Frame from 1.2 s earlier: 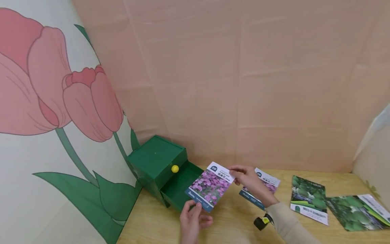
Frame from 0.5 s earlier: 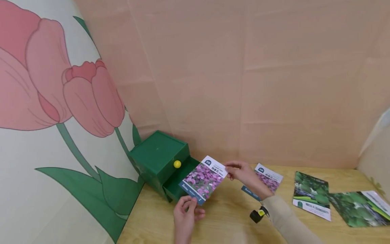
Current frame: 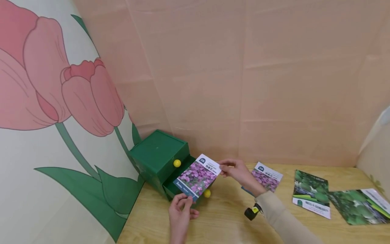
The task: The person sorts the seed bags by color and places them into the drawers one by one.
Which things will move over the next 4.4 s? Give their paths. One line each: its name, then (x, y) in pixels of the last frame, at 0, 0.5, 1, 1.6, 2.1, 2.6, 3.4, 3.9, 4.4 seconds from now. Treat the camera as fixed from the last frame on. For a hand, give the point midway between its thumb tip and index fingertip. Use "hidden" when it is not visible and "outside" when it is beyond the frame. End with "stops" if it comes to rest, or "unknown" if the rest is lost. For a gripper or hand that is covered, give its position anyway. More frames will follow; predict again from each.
pink flower seed bag: (197, 178) (194, 177) (190, 176) (187, 176) (185, 175) (183, 175) (180, 175) stops
left hand: (198, 197) (195, 196) (193, 197) (189, 195) (186, 194) (185, 193) (182, 191) stops
right hand: (226, 165) (223, 165) (218, 164) (214, 164) (211, 164) (208, 164) (206, 164) stops

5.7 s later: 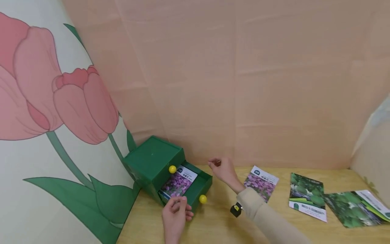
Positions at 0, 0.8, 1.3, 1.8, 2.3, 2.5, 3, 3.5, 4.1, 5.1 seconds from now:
pink flower seed bag: (260, 185) (260, 185) (260, 185) (260, 185) (260, 185) (260, 185) (256, 187) (257, 189) (255, 192) (253, 192)
left hand: (193, 199) (227, 202) (238, 204) (245, 207) (250, 204) (253, 204) (260, 205) (258, 203) (254, 204) (249, 204)
right hand: (215, 164) (240, 164) (255, 164) (264, 168) (273, 171) (275, 174) (275, 178) stops

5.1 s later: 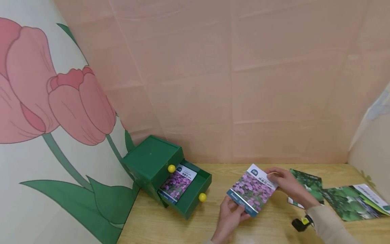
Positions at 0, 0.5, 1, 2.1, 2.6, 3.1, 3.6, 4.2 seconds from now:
pink flower seed bag: (252, 190) (249, 190) (245, 189) (231, 184) (223, 181) (216, 180) (208, 181) (202, 181)
left hand: (249, 201) (245, 202) (240, 202) (226, 201) (217, 198) (210, 198) (204, 200) (199, 200)
right hand: (273, 174) (272, 176) (269, 175) (258, 170) (251, 167) (244, 167) (238, 167) (230, 167)

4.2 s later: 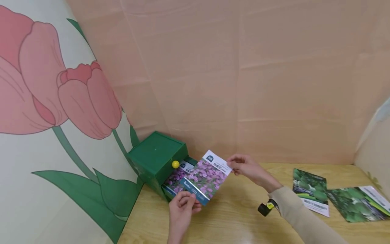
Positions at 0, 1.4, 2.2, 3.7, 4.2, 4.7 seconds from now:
pink flower seed bag: (206, 178) (192, 177) (189, 178) (189, 184) stops
left hand: (202, 196) (189, 194) (185, 195) (184, 195) (182, 194) (176, 189)
right hand: (234, 164) (219, 164) (216, 164) (213, 167) (215, 167) (217, 171)

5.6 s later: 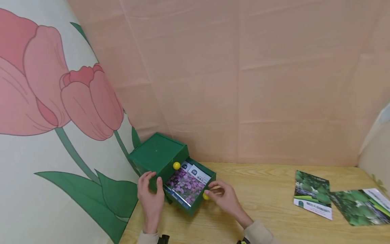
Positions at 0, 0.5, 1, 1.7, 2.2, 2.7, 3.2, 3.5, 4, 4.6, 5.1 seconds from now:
green drawer with yellow knob: (199, 195) (199, 195) (198, 194) (196, 193) (194, 191) (193, 189) (190, 187) (189, 186) (187, 184) (184, 182) (182, 181)
right hand: (214, 190) (212, 196) (212, 195) (209, 193) (206, 191) (205, 191) (202, 188) (201, 187) (198, 185) (194, 183) (192, 181)

